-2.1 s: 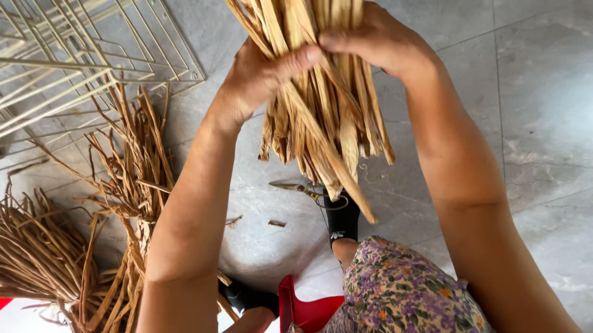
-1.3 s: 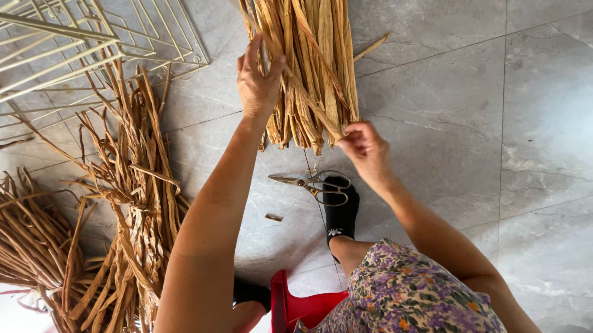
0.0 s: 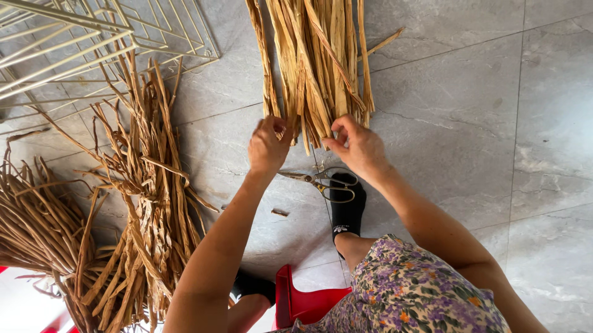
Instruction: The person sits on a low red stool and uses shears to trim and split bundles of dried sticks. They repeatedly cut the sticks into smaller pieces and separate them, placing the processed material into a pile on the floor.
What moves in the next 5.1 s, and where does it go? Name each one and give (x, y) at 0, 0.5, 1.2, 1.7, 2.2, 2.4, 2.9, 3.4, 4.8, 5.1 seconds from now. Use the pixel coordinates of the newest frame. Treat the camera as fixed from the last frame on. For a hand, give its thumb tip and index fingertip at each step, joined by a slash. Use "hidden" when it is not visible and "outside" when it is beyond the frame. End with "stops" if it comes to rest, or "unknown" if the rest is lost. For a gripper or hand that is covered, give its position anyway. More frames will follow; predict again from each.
large bundle of pale dried stalks: (317, 56) (315, 57) (314, 36) (313, 36) (299, 37) (276, 33) outside stops
metal shears: (311, 179) (311, 179) (311, 179) (311, 179) (311, 179) (311, 179) (311, 179) (324, 196) outside outside
single brown stalk: (329, 48) (329, 46) (319, 43) (561, 148) hidden hidden hidden hidden hidden hidden
left hand: (287, 121)/(279, 119) (299, 126)/(292, 127) (331, 98)/(269, 64) (331, 94)/(269, 69) (335, 92)/(269, 70) (340, 91)/(278, 67) (292, 137)/(274, 119) (170, 268)/(161, 256) outside outside
right hand: (327, 136)/(337, 126) (351, 91)/(355, 89) (338, 93)/(343, 90) (495, 132)/(493, 109) (367, 57)/(379, 32) (347, 59)/(354, 39) (352, 156)/(352, 143) (342, 194)/(335, 178) outside outside

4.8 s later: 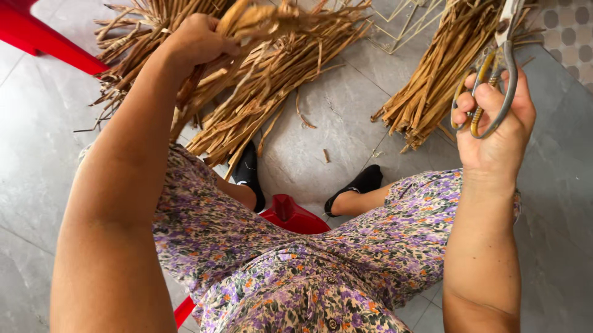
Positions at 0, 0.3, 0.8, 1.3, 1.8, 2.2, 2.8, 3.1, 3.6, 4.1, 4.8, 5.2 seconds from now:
metal shears: (502, 39) (481, 41) (411, 90) (412, 114) (424, 116) (421, 126) (375, 119) (403, 111) (407, 126) (453, 121) (330, 174) (342, 179)
handful of dried stalks: (227, 42) (206, 39) (253, 27) (307, 38) (325, 57) (328, 63) (339, 76) (353, 78) (328, 69) (336, 69) (294, 42) (283, 31)
left hand: (233, 55)/(225, 49) (228, 27)/(224, 24) outside (339, 47)/(336, 29) (346, 60)/(355, 42) (364, 77)/(364, 62) (362, 80)/(368, 90) (364, 77)/(375, 82) (339, 55)/(342, 58) (363, 84)/(357, 83) outside/(307, 5) outside/(312, 11)
right hand: (482, 89)/(492, 70) (472, 95)/(482, 68) (389, 120)/(391, 93) (401, 116)/(392, 103) (408, 124)/(402, 108) (412, 133)/(401, 116) (358, 149)/(375, 116) (383, 140)/(385, 116) (374, 145)/(393, 123) (401, 134)/(427, 118) (315, 188)/(327, 169) (323, 189)/(340, 166)

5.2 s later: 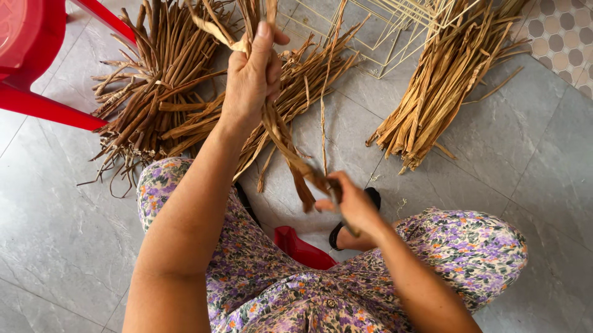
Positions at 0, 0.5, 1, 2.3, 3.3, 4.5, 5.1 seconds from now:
metal shears: (334, 192) (563, 109) (396, 135) (387, 146) (380, 144) (375, 152) (413, 129)
handful of dried stalks: (261, 65) (276, 84) (310, 101) (306, 108) (317, 119) (313, 120) (314, 133)
left hand: (265, 31)/(286, 46) (290, 65)/(309, 91) (326, 101)/(331, 119) (321, 110)/(347, 106) (332, 124)/(335, 130) (331, 128)/(351, 120) (327, 141)/(346, 134)
right hand: (317, 204)/(330, 181) (488, 125)/(519, 105) (375, 162)/(395, 126) (378, 175)/(391, 139) (375, 175)/(388, 140) (365, 179)/(376, 150) (395, 153)/(400, 134)

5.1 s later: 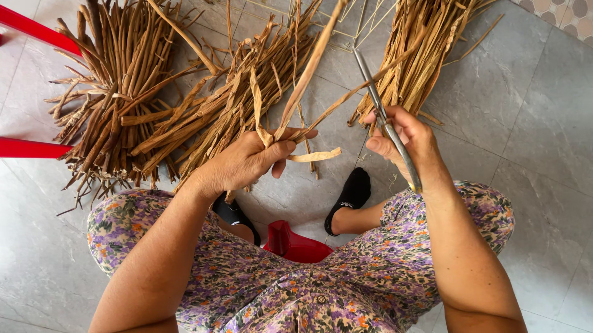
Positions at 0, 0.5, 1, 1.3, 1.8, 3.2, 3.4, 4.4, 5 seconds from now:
metal shears: (382, 113) (383, 117) (400, 105) (350, 129) (385, 91) outside outside hidden (486, 119)
handful of dried stalks: (278, 137) (283, 140) (292, 158) (300, 176) (266, 117) (493, 74) (433, 53) hidden hidden
thin dried stalk: (298, 106) (298, 106) (298, 106) (298, 106) (298, 106) (298, 106) (298, 106) (305, 94) (249, 104)
left hand: (292, 144)/(312, 131) (288, 151)/(287, 154) (301, 168)/(310, 160) (310, 189)/(323, 186) (281, 123)/(293, 128) (464, 97)/(473, 69) (441, 61)/(436, 45) (307, 142)/(298, 128) (223, 155)/(189, 126)
right hand: (368, 142)/(370, 120) (364, 150)/(374, 113) (385, 118)/(382, 104) (353, 141)/(340, 129) (363, 120)/(364, 101) outside outside (420, 127)/(415, 128) (439, 107)/(432, 106)

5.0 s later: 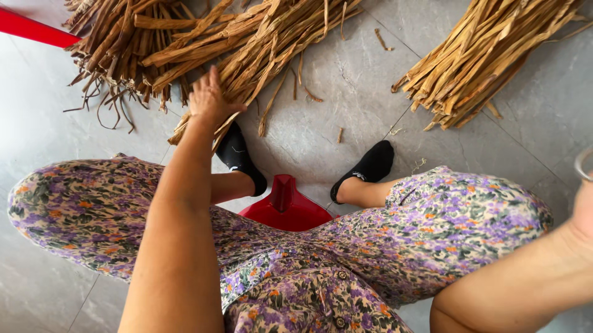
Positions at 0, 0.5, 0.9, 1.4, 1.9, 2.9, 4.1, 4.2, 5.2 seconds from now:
metal shears: (585, 165) outside outside outside outside (366, 96) (486, 93) (480, 106) outside
handful of flat dried stalks: (236, 79) (218, 63) (219, 39) (190, 12) (195, 51) (348, 70) (281, 21) (269, 30) (229, 55)
long flat golden stalk: hidden hidden hidden hidden hidden hidden (364, 80) (360, 90) (390, 92)
long twisted golden stalk: hidden hidden hidden hidden hidden hidden (361, 101) (360, 117) (318, 155)
left hand: (241, 109)/(210, 67) (222, 83)/(211, 62) (206, 84)/(192, 62) (178, 47)/(171, 38) (192, 19)/(207, 15) (341, 121)/(346, 100) outside outside (221, 19)/(236, 11)
right hand: (521, 127)/(510, 122) outside outside outside outside (326, 130)/(368, 59) (431, 95)/(477, 69) (424, 110)/(468, 84) (494, 124)/(553, 116)

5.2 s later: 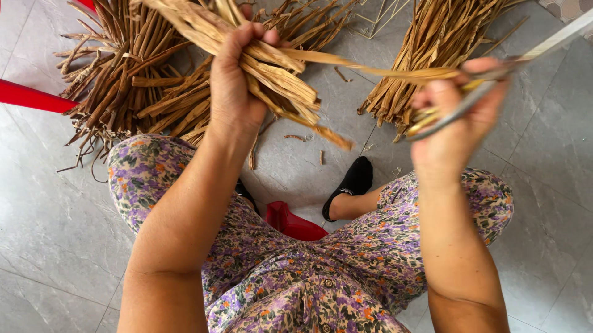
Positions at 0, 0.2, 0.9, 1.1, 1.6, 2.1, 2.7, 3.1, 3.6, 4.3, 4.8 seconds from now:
metal shears: (505, 69) (567, 103) (555, 110) (425, 115) (367, 128) (578, 141) (574, 147) (401, 113) (416, 105) (346, 104) (325, 123)
handful of flat dried stalks: (243, 57) (188, 52) (230, 61) (297, 93) (236, 60) (151, 59) (187, 60) (295, 92) (270, 77) (291, 74) (274, 68)
long flat golden stalk: (371, 69) (396, 61) (438, 34) (335, 79) hidden hidden hidden hidden hidden hidden hidden
long twisted golden stalk: (320, 130) (281, 100) (312, 147) (323, 202) (310, 126) (407, 82) (516, 39) (329, 91) hidden hidden hidden
left hand: (242, 26)/(252, 22) (183, 24)/(190, 26) (233, 36)/(249, 45) (303, 68)/(325, 69) (242, 39)/(251, 33) (130, 32)/(146, 34) (177, 37)/(190, 41) (307, 77)/(321, 63) (274, 51)/(289, 51) (313, 69)/(322, 66) (299, 61)/(307, 65)
right hand: (441, 84)/(473, 72) (541, 93)/(558, 91) (520, 109)/(542, 97) (382, 116)/(414, 97) (338, 152)/(352, 116) (572, 122)/outside outside (357, 120)/(382, 104) (366, 122)/(393, 100) (314, 124)/(343, 93) (319, 136)/(335, 120)

